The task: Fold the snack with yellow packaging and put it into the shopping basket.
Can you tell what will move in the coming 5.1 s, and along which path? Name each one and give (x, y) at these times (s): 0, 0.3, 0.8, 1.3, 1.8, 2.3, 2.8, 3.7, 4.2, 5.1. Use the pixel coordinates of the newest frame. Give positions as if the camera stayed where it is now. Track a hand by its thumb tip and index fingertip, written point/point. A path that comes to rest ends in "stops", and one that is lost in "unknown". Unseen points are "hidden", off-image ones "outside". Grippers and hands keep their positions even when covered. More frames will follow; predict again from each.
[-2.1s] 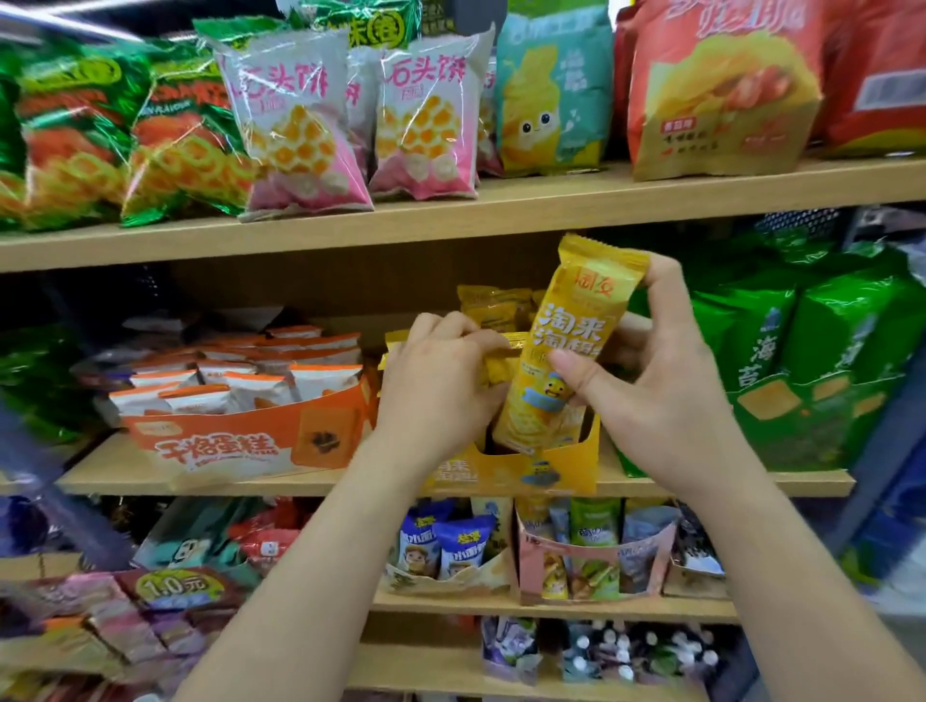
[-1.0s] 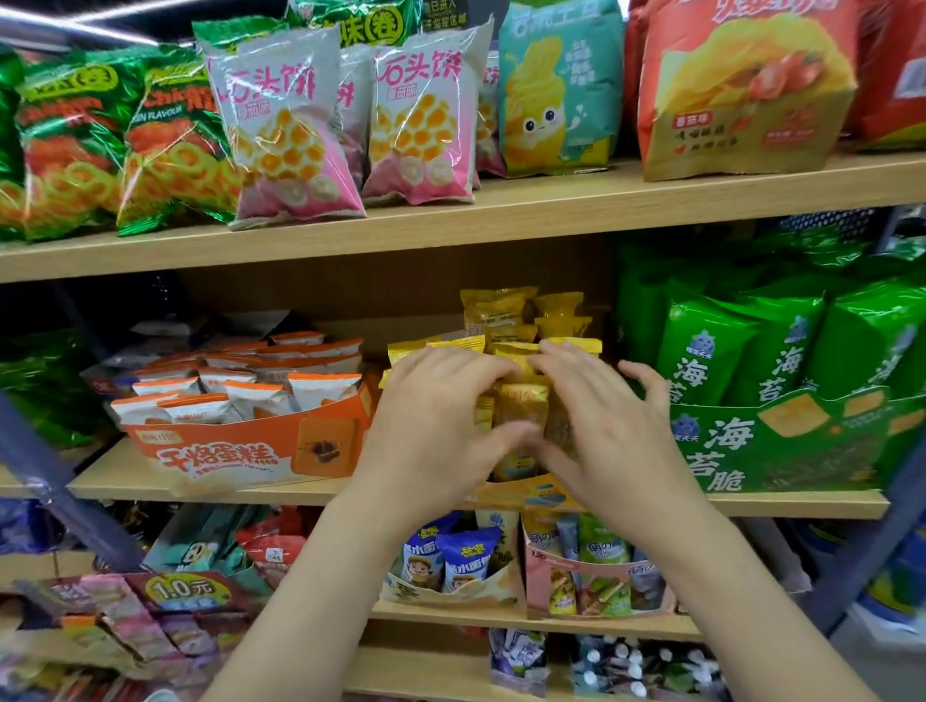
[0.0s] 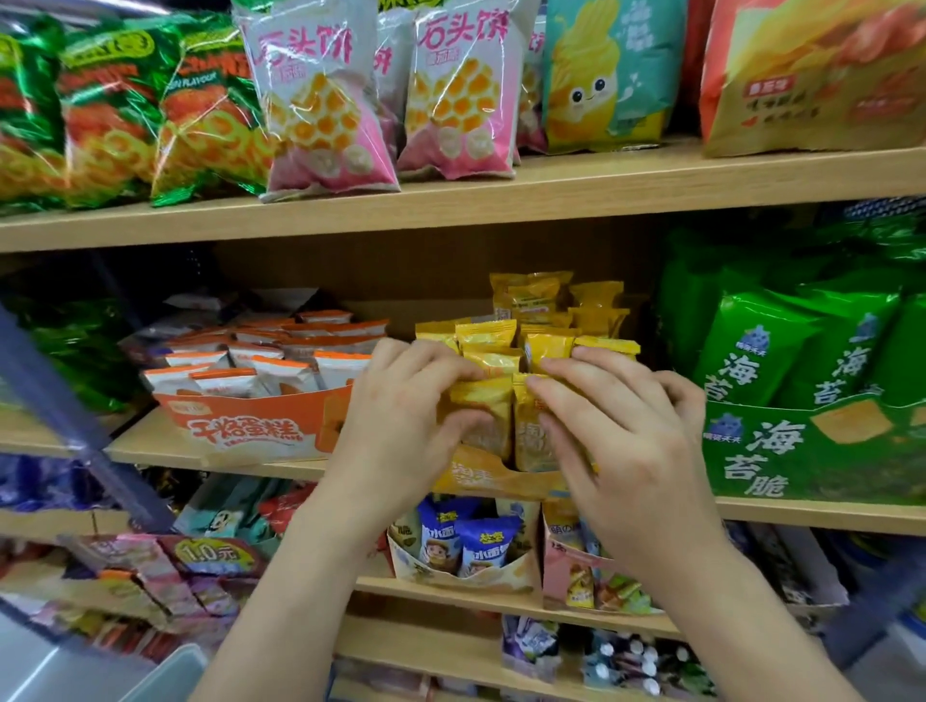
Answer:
yellow snack packet: (483, 414) (439, 334) (422, 505) (468, 623) (453, 561) (468, 581) (456, 571) (430, 540) (465, 538) (458, 545)
left hand: (489, 408)/(477, 374) (406, 269)/(390, 240) (374, 404)/(362, 385) (404, 516)/(423, 499) (435, 516)/(428, 442) (430, 520)/(422, 461) (378, 498)/(381, 460) (308, 445)/(345, 448) (396, 516)/(404, 449) (438, 563)/(439, 473)
right hand: (550, 414)/(535, 378) (549, 410)/(536, 375) (428, 577)/(418, 475) (431, 630)/(404, 524) (411, 607)/(430, 498) (441, 575)/(466, 506) (431, 584)/(455, 479) (444, 632)/(439, 501) (492, 567)/(504, 510) (440, 593)/(454, 508)

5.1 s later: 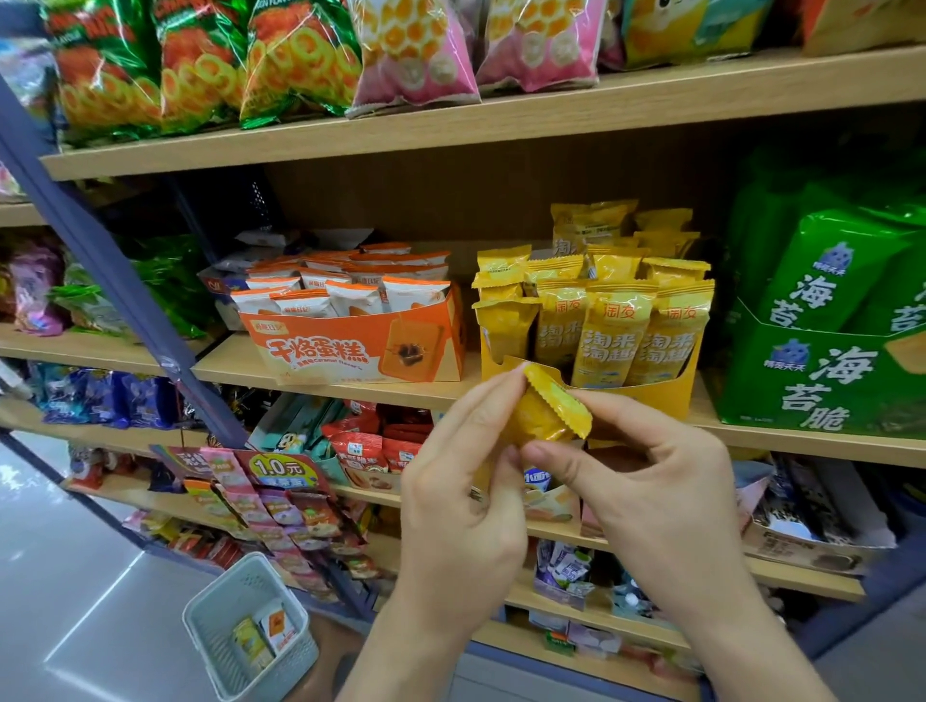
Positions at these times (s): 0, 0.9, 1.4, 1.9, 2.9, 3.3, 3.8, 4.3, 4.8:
yellow snack packet: (538, 417) (541, 454) (529, 470) (525, 463) (590, 547) (586, 483) (586, 428) (556, 407) (509, 370)
left hand: (512, 444)/(522, 357) (521, 397)/(525, 398) (522, 420)/(533, 418) (521, 425)/(528, 345) (543, 426)/(548, 402) (595, 467)/(577, 370) (561, 524)/(533, 433) (458, 450)/(449, 429) (492, 286)/(502, 237)
right hand: (526, 448)/(538, 382) (498, 475)/(510, 417) (485, 474)/(518, 433) (520, 428)/(507, 395) (566, 415)/(516, 386) (614, 352)/(578, 334) (628, 325)/(618, 311) (635, 335)/(639, 325) (517, 470)/(518, 408)

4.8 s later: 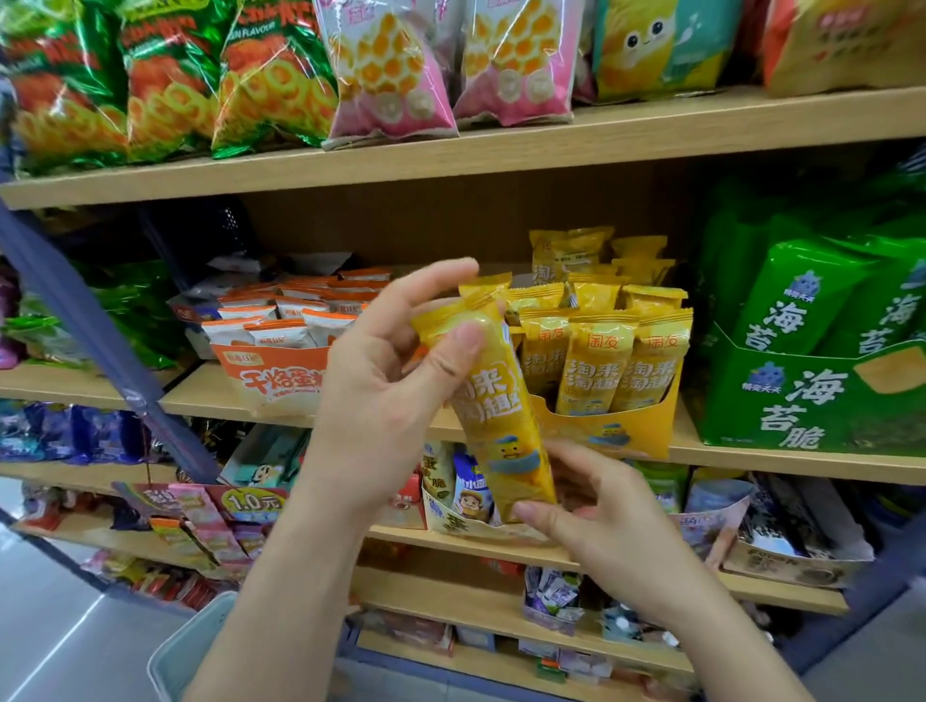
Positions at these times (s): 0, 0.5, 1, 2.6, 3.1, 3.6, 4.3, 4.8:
yellow snack packet: (495, 405) (537, 242) (550, 326) (539, 365) stops
yellow snack packet: hidden hidden hidden hidden (463, 435) (460, 465) (493, 558) (439, 483)
left hand: (477, 325)/(485, 275) (539, 160)/(553, 123) (565, 277)/(572, 250) unknown
right hand: (506, 505)/(505, 440) (628, 362)/(628, 299) (593, 352)/(603, 304) unknown

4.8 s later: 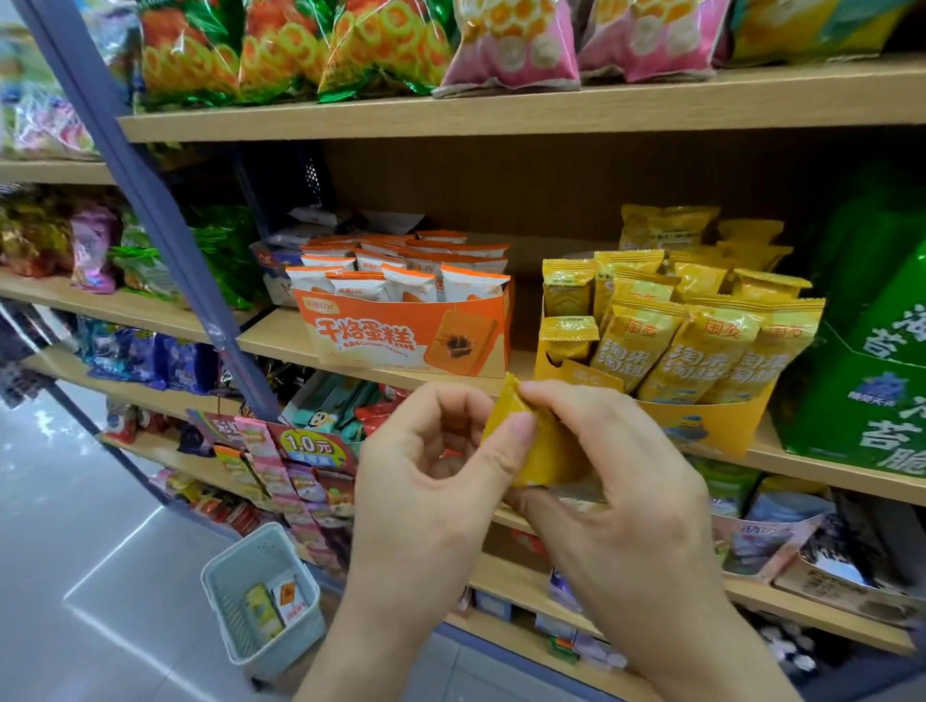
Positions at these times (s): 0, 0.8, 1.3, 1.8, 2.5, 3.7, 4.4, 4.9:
yellow snack packet: (538, 441) (548, 453) (493, 452) (523, 454) (490, 438) (506, 442) (492, 427) (509, 346)
left hand: (540, 426)/(521, 418) (479, 365)/(483, 439) (452, 369)/(453, 437) (449, 358)/(487, 412) (338, 364)/(401, 414) (359, 382)/(397, 402) (463, 348)/(468, 325) (496, 331)/(481, 264)
right hand: (508, 462)/(525, 379) (485, 476)/(510, 395) (479, 487)/(482, 393) (467, 478)/(487, 402) (548, 440)/(528, 398) (654, 393)/(578, 396) (523, 527)/(527, 438) (565, 415)/(555, 328)

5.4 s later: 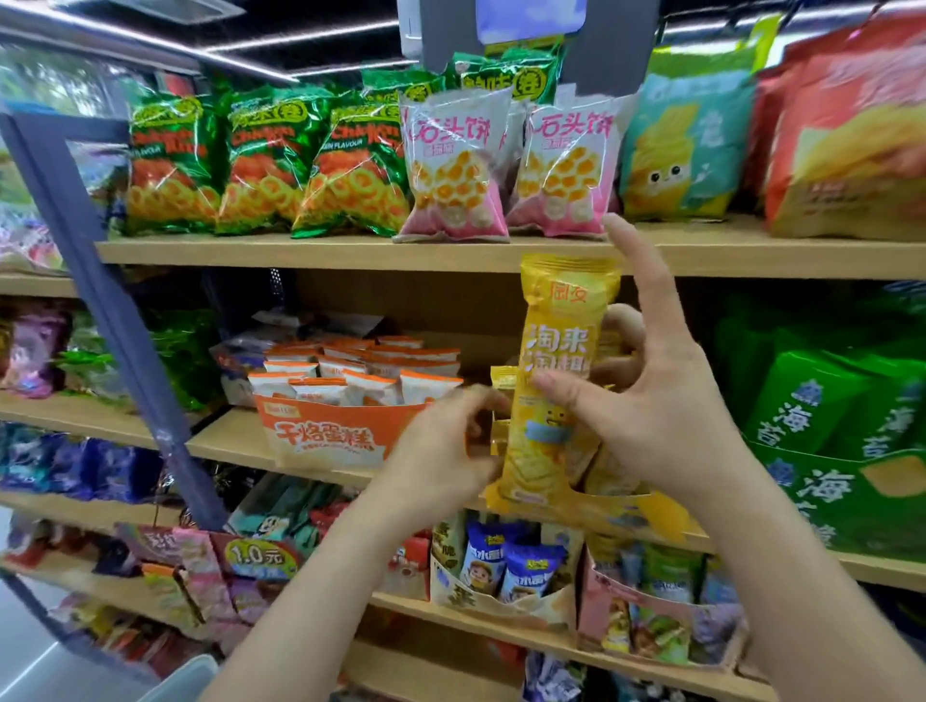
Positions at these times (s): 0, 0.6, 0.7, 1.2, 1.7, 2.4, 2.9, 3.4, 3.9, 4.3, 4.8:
yellow snack packet: (553, 379) (531, 379) (523, 389) (518, 407) (517, 434) (527, 430) stops
yellow snack packet: hidden hidden hidden hidden hidden (676, 392) (676, 392) (676, 392) (670, 391) (699, 434) (746, 502)
left hand: (507, 450)/(517, 411) (499, 380)/(509, 359) (498, 374)/(513, 362) (479, 399)/(522, 356) (518, 438)/(517, 412) (537, 434)/(544, 392) (545, 369)/(555, 363) (703, 429)/(695, 380) (701, 434)/(666, 430) unknown
right hand: (533, 380)/(606, 217) (526, 371)/(532, 318) (523, 366)/(523, 324) (521, 374)/(524, 360) (555, 418)/(557, 392) (575, 428)/(565, 392) (671, 415)/(668, 374) (738, 403)/(719, 377) (687, 377)/(674, 374) unknown

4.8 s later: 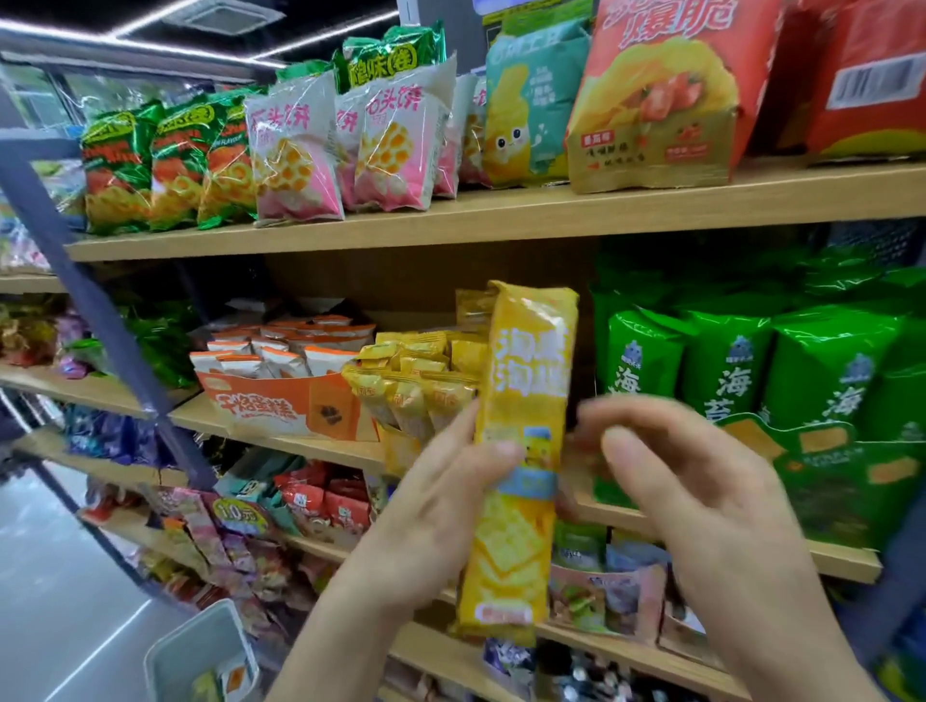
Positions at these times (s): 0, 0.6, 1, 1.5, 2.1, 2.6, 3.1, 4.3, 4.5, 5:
yellow snack packet: (521, 461) (537, 568) (558, 612) (552, 653) (532, 618) (543, 620) (519, 587) (479, 536) (431, 525) (432, 505)

